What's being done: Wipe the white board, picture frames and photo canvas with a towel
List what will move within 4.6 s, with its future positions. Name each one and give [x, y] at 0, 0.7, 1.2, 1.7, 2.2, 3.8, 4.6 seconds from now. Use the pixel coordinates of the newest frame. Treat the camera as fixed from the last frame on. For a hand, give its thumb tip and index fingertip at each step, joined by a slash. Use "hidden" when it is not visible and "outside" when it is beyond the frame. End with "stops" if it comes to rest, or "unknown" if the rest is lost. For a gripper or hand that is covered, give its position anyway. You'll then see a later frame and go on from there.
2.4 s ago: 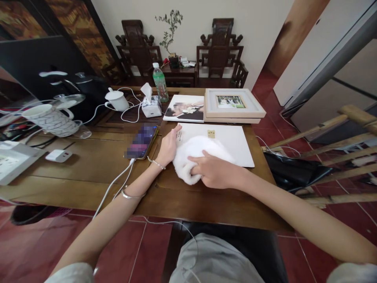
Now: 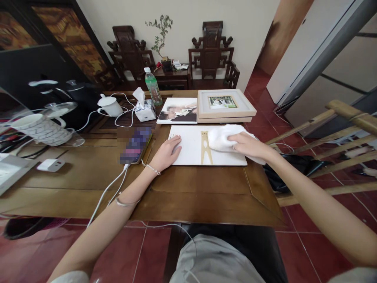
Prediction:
white towel: [231, 139] [227, 128] [235, 157] [210, 135] [207, 146] [198, 155] [200, 128]
left hand: [181, 147]/[184, 141] [182, 147]/[184, 141] [181, 147]/[184, 141] [180, 146]/[181, 137] [180, 146]/[181, 136] [172, 137]/[177, 130] [176, 149]/[184, 142]
right hand: [236, 147]/[230, 149] [229, 138]/[218, 138] [245, 178]/[228, 181] [209, 154]/[195, 151] [211, 159]/[195, 159] [197, 170]/[186, 173] [195, 125]/[190, 126]

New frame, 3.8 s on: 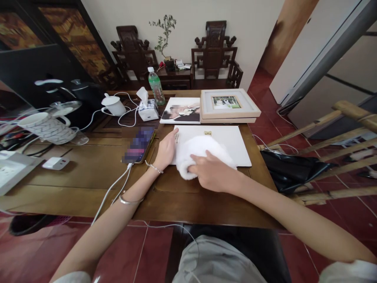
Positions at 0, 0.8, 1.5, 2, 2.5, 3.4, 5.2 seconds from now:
white towel: [201, 156] [204, 128] [238, 156] [229, 128] [238, 157] [212, 158] [205, 135]
left hand: [176, 137]/[180, 130] [180, 149]/[188, 142] [185, 148]/[187, 140] [185, 148]/[187, 140] [185, 148]/[187, 140] [184, 147]/[187, 139] [182, 139]/[185, 136]
right hand: [201, 171]/[190, 174] [199, 125]/[193, 126] [252, 168]/[247, 172] [233, 133]/[223, 132] [249, 165]/[243, 168] [214, 174]/[200, 177] [204, 144]/[198, 146]

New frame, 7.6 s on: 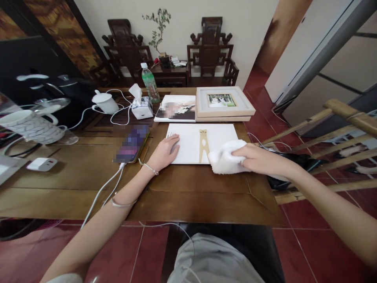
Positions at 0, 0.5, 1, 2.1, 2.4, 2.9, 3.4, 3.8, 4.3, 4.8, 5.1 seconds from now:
white towel: [230, 157] [221, 135] [218, 140] [201, 131] [202, 149] [234, 140] [221, 143] [265, 135] [268, 162] [255, 143] [256, 139]
black wedding photo board with white back: [204, 144] [204, 144] [204, 144] [204, 144] [204, 144] [203, 141] [206, 143] [209, 110] [216, 159] [194, 170] [180, 164]
left hand: [179, 146]/[182, 140] [179, 146]/[183, 140] [179, 146]/[183, 140] [173, 137]/[176, 132] [171, 136]/[171, 129] [168, 132]/[163, 127] [144, 123]/[150, 120] [172, 134]/[169, 127] [152, 213]/[172, 169] [170, 208]/[164, 187] [164, 201]/[155, 203]
right hand: [244, 163]/[243, 165] [217, 147]/[207, 145] [216, 153]/[203, 153] [194, 144]/[183, 144] [210, 163]/[197, 169] [234, 157]/[226, 159] [211, 163]/[213, 173] [229, 145]/[234, 150] [244, 148]/[239, 149] [251, 137]/[254, 134] [252, 159]/[247, 166]

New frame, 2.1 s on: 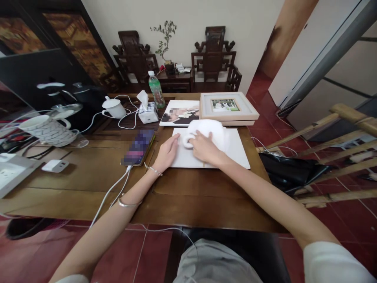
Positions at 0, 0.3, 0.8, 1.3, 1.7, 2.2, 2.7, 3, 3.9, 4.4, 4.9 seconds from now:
white towel: [205, 135] [206, 154] [238, 145] [223, 148] [264, 142] [268, 167] [258, 148] [258, 144] [245, 162] stops
black wedding photo board with white back: [209, 148] [209, 148] [208, 146] [210, 147] [214, 115] [221, 164] [198, 174] [185, 168] [170, 161] [169, 159] [170, 150]
white wedding portrait canvas: [181, 112] [181, 112] [181, 112] [181, 112] [181, 112] [181, 112] [181, 112] [181, 112] [181, 112] [178, 108] [177, 96]
left hand: [178, 141]/[181, 136] [176, 140]/[175, 134] [173, 136]/[168, 131] [151, 128]/[156, 125] [177, 138]/[174, 131] [160, 215]/[177, 173] [175, 211]/[170, 190] [169, 204]/[161, 206] [159, 189]/[154, 180] [162, 187]/[153, 176] [163, 175]/[153, 161]
right hand: [198, 148]/[188, 148] [215, 167]/[201, 173] [238, 161]/[230, 163] [216, 167]/[217, 177] [234, 150]/[238, 154] [248, 153]/[243, 153] [256, 142]/[259, 139] [256, 163]/[252, 171] [187, 127]/[186, 117] [188, 115]/[183, 111] [195, 102]/[187, 99]

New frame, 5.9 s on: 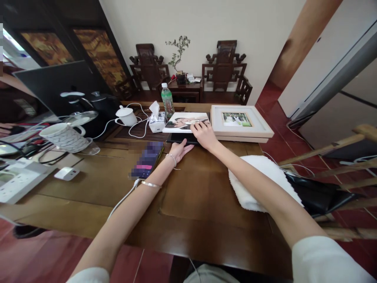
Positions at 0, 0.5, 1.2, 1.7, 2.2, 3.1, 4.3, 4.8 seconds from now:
white towel: [262, 183] [262, 183] [262, 183] [262, 183] [262, 183] [262, 183] [267, 188] [353, 205]
light wooden frame with garden wedding photo: [238, 119] [238, 119] [238, 119] [238, 119] [239, 120] [240, 122] [203, 139] [202, 182]
left hand: [187, 140]/[186, 139] [188, 132]/[190, 133] [187, 132]/[188, 134] [188, 133]/[189, 137] [188, 134]/[188, 138] [219, 127]/[209, 130] [147, 164]/[157, 152] [155, 203]/[153, 182]
right hand: [197, 130]/[191, 126] [195, 136]/[191, 130] [194, 140]/[193, 133] [251, 122]/[257, 115] unknown

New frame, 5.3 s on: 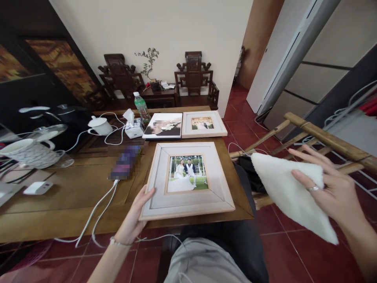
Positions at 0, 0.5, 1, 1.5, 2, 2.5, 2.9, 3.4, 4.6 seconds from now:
white towel: [261, 159] [256, 157] [216, 161] [217, 161] [216, 159] [216, 144] [189, 140] [222, 138] [225, 160]
light wooden frame with garden wedding photo: [187, 174] [191, 167] stops
left hand: [159, 190]/[156, 184] [169, 177]/[163, 177] [171, 175]/[168, 175] [169, 170]/[178, 158] [168, 170]/[177, 160] [168, 166]/[178, 156] [169, 164]/[181, 154] [170, 162]/[179, 152] [171, 162]/[178, 151]

